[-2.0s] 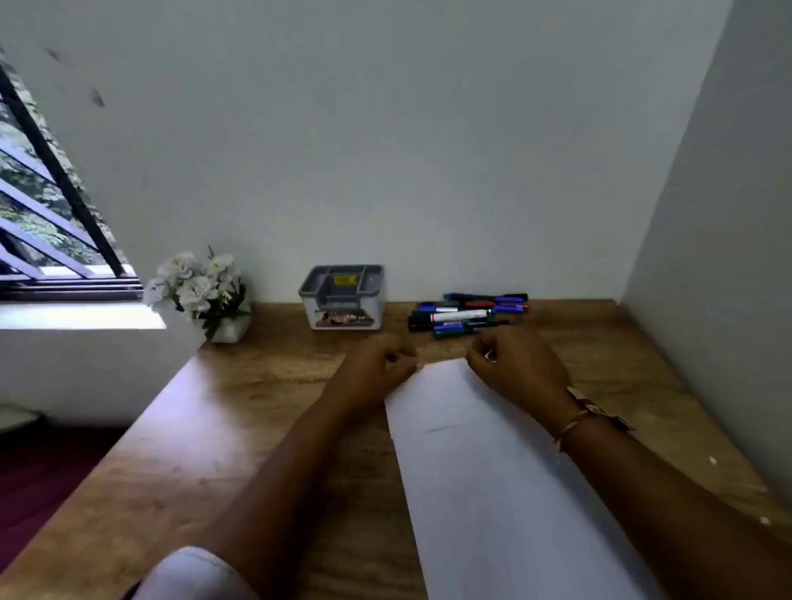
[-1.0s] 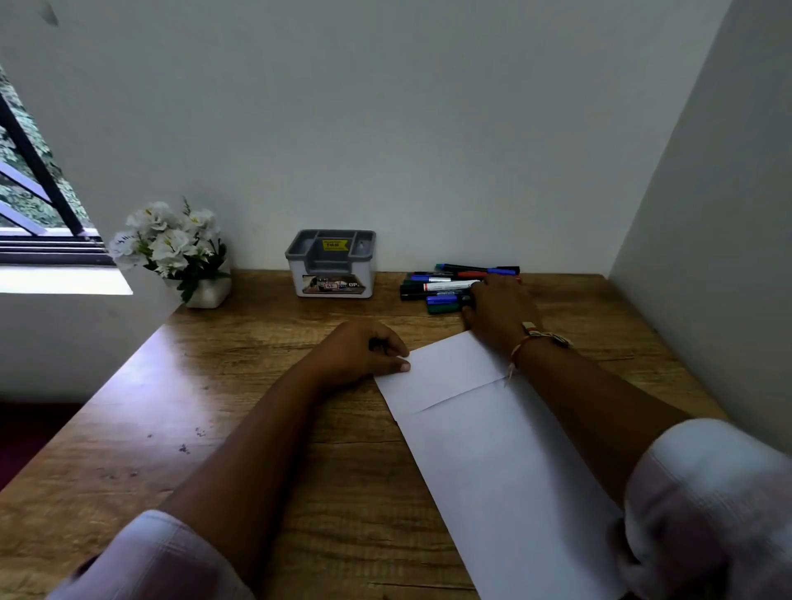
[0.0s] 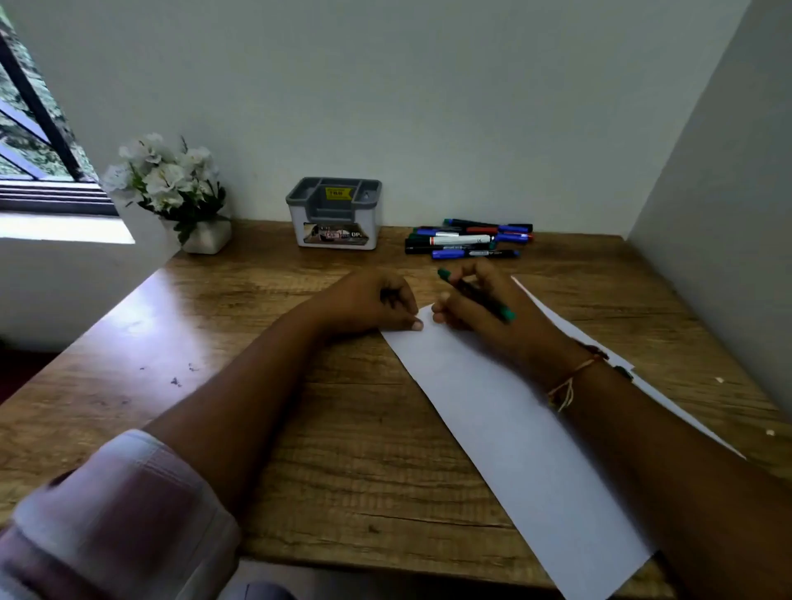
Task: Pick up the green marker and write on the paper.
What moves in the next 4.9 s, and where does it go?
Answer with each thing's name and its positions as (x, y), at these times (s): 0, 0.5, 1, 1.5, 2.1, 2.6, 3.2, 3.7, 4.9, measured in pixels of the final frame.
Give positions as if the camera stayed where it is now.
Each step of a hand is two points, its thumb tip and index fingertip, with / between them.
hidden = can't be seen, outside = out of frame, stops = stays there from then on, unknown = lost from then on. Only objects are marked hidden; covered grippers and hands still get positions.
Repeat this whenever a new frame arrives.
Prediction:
green marker: (476, 296) (489, 284) (496, 287) (496, 297) (472, 326) (446, 292) (438, 297) stops
left hand: (424, 326)/(418, 312) (433, 312)/(439, 291) (434, 301)/(444, 288) (388, 286)/(398, 287) (391, 319)/(400, 310) (386, 318)/(398, 311) (380, 320)/(396, 313) stops
right hand: (449, 290)/(445, 285) (453, 273)/(439, 288) (456, 274)/(438, 290) (444, 285)/(426, 289) (429, 313)/(416, 299) (394, 307)/(394, 311) (393, 317)/(390, 316) (392, 313)/(394, 315) (394, 309)/(399, 317)

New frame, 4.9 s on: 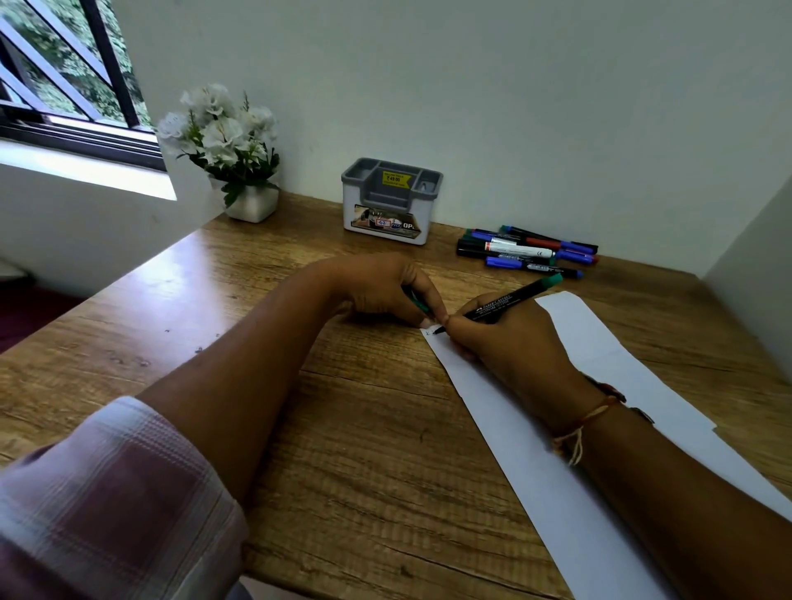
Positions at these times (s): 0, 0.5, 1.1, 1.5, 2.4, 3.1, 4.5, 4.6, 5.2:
green marker: (501, 303) (504, 303) (507, 303) (510, 301) (518, 301) (518, 301) (524, 298) (525, 296) (549, 293)
left hand: (428, 322)/(447, 318) (427, 322)/(448, 317) (426, 321)/(449, 316) (425, 323)/(448, 315) (426, 324)/(449, 316) (426, 321)/(448, 315) (427, 322)/(450, 315) (427, 322)/(450, 315) (435, 296)/(452, 271)
right hand: (447, 314)/(450, 323) (449, 315)/(453, 324) (453, 317)/(452, 324) (454, 315)/(455, 326) (465, 318)/(462, 322) (463, 316)/(463, 320) (469, 312)/(471, 320) (472, 312)/(473, 319) (506, 274)/(486, 285)

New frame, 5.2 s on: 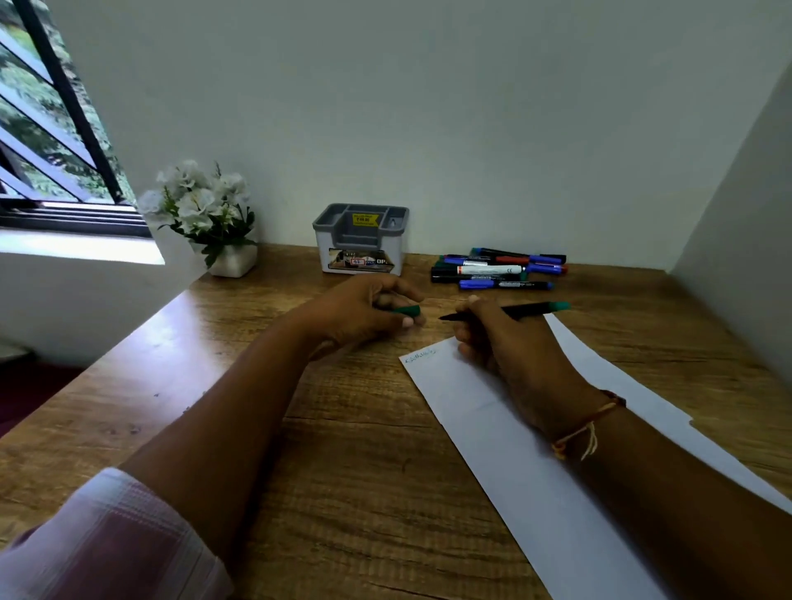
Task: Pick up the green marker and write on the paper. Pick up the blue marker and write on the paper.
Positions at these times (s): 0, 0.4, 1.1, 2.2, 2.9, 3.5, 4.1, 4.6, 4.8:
green marker: (514, 310) (514, 307) (496, 314) (335, 226) stops
blue marker: (505, 285) (505, 285) (505, 285) (505, 285) (505, 285) (505, 285) (495, 290) (495, 292) (482, 270)
left hand: (408, 327)/(421, 301) (416, 327)/(422, 309) (434, 328)/(442, 309) (319, 216)/(296, 200) (369, 245)/(366, 234) (432, 362)/(443, 327) stops
right hand: (469, 298)/(454, 310) (481, 290)/(459, 300) (463, 296)/(452, 310) (452, 300)/(446, 323) (449, 304)/(445, 323) (497, 294)/(490, 293) (515, 289)/(518, 274) (523, 289)/(517, 279) (516, 264)/(509, 257)

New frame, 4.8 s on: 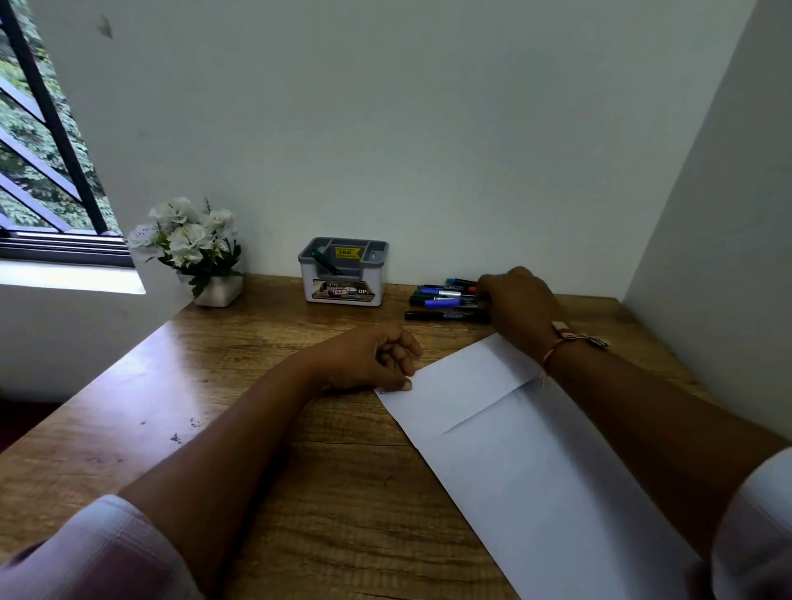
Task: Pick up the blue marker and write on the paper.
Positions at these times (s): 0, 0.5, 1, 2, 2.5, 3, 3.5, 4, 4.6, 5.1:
blue marker: (455, 301) (455, 309) (486, 351) (507, 352) (471, 371) (458, 355) stops
left hand: (409, 387)/(420, 356) (410, 389)/(421, 357) (426, 366)/(433, 336) (404, 338)/(426, 324) (410, 376)/(419, 368) stops
right hand: (486, 296)/(480, 289) (450, 324)/(441, 318) (450, 330)/(434, 346) (458, 329)/(432, 342) (430, 368)/(421, 366) (427, 369)/(428, 371) (426, 370)/(424, 371) (424, 367)/(430, 372) (426, 365)/(429, 371) (430, 366)/(431, 374)

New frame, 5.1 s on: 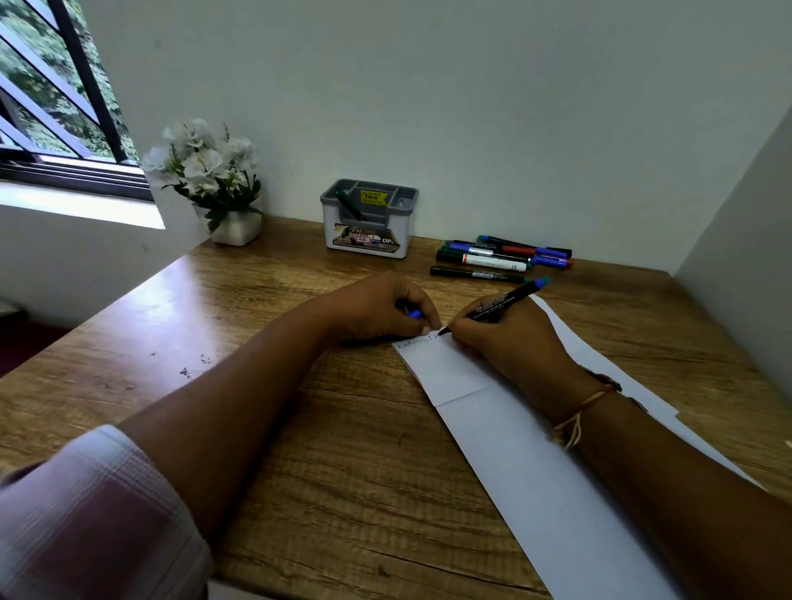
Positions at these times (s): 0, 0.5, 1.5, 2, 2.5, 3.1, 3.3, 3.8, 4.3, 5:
blue marker: (496, 306) (498, 303) (503, 303) (505, 302) (507, 300) (510, 300) (511, 299) (515, 297) (528, 290) (506, 289)
left hand: (427, 329)/(443, 323) (427, 328)/(445, 320) (427, 329)/(445, 322) (426, 327)/(444, 322) (427, 328)/(445, 322) (427, 329)/(444, 322) (428, 329)/(444, 322) (426, 330)/(442, 318) (435, 302)/(440, 252) (441, 309)/(445, 247)
right hand: (456, 323)/(456, 331) (457, 323)/(460, 331) (461, 321)/(461, 330) (464, 320)/(465, 330) (467, 318)/(467, 327) (470, 319)/(468, 325) (470, 318)/(469, 323) (473, 313)/(472, 318) (491, 279)/(479, 279) (479, 276)/(467, 278)

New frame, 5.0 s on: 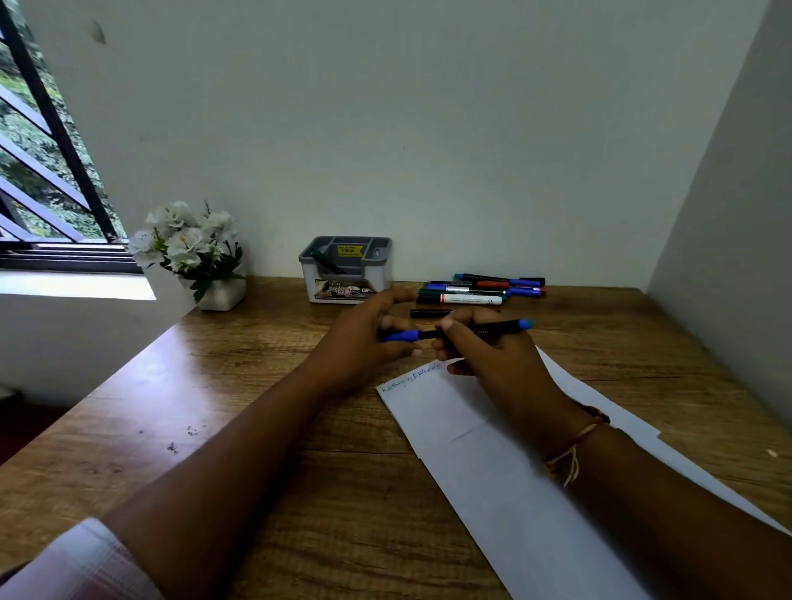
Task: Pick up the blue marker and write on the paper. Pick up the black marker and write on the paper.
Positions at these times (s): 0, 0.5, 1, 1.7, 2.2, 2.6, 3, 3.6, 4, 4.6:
blue marker: (476, 329) (460, 336) (410, 280) (332, 217) (333, 233) stops
black marker: (433, 314) (433, 314) (433, 314) (433, 314) (433, 314) (463, 311) (448, 296) (517, 328) (532, 319) (505, 342)
left hand: (419, 354)/(416, 294) (428, 357)/(426, 345) (391, 289)/(391, 272) (326, 204)/(304, 190) (329, 213)/(323, 205) (430, 323)/(430, 301) (408, 306)/(412, 295) (449, 336)/(455, 313) (430, 307)/(442, 300) (432, 377)/(442, 360)
right hand: (448, 320)/(437, 323) (438, 333)/(434, 329) (470, 296)/(455, 322) (434, 334)/(434, 326) (428, 341)/(429, 328) (431, 352)/(433, 354) (439, 342)/(442, 360) (464, 304)/(445, 314) (481, 297)/(448, 307) (460, 355)/(454, 351)

